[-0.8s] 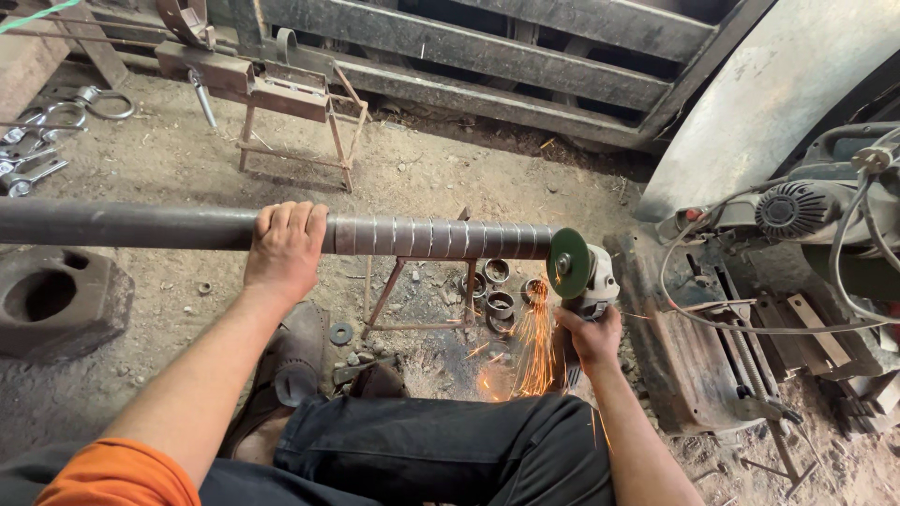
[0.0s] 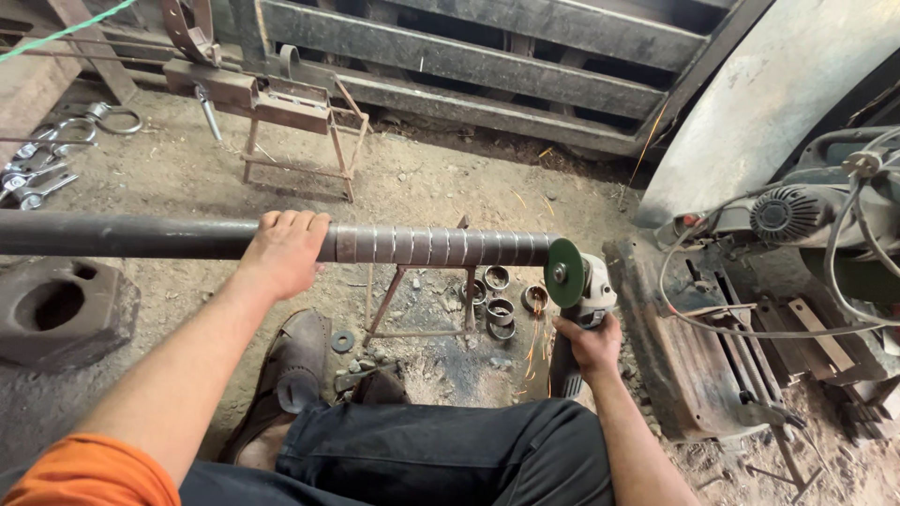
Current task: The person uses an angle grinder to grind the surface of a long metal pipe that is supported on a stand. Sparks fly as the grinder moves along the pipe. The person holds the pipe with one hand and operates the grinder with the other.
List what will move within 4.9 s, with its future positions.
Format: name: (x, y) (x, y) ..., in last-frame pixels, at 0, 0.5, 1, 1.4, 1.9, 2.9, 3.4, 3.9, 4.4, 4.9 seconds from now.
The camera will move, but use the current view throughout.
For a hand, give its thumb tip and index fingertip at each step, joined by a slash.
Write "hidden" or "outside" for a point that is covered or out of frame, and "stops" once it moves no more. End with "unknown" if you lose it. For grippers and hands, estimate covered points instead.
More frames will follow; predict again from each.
left hand: (318, 263)/(323, 218) (317, 259)/(321, 221) (303, 248)/(320, 212) (317, 257)/(321, 214) (324, 261)/(323, 214) (324, 260)/(325, 216) (328, 267)/(323, 219) (326, 263)/(323, 214) (327, 264)/(324, 215) (319, 255)/(323, 213)

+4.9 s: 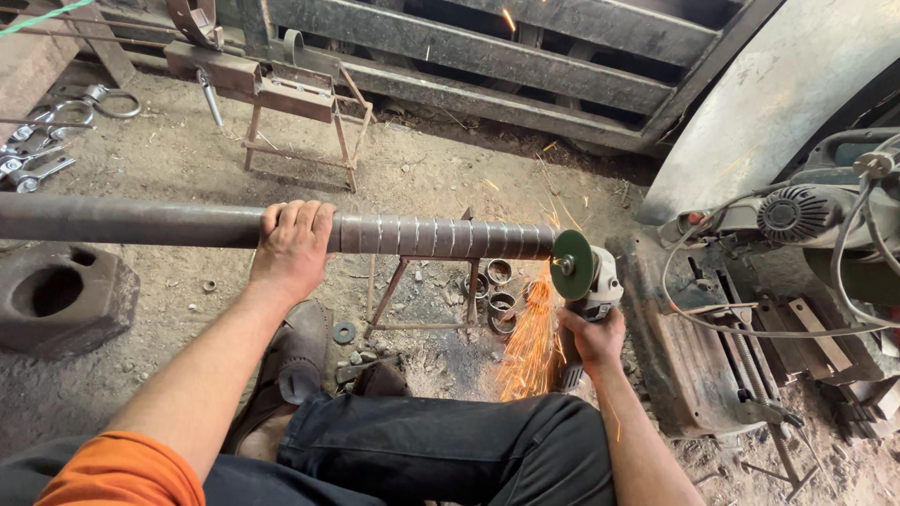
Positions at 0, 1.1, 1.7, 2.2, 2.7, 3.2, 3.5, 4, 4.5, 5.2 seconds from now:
left hand: (322, 245)/(326, 203) (320, 239)/(327, 205) (337, 259)/(327, 209) (338, 257)/(328, 206) (336, 257)/(329, 204) (335, 254)/(330, 207) (334, 260)/(329, 206) (329, 256)/(327, 206) (319, 256)/(328, 209) (309, 235)/(327, 209)

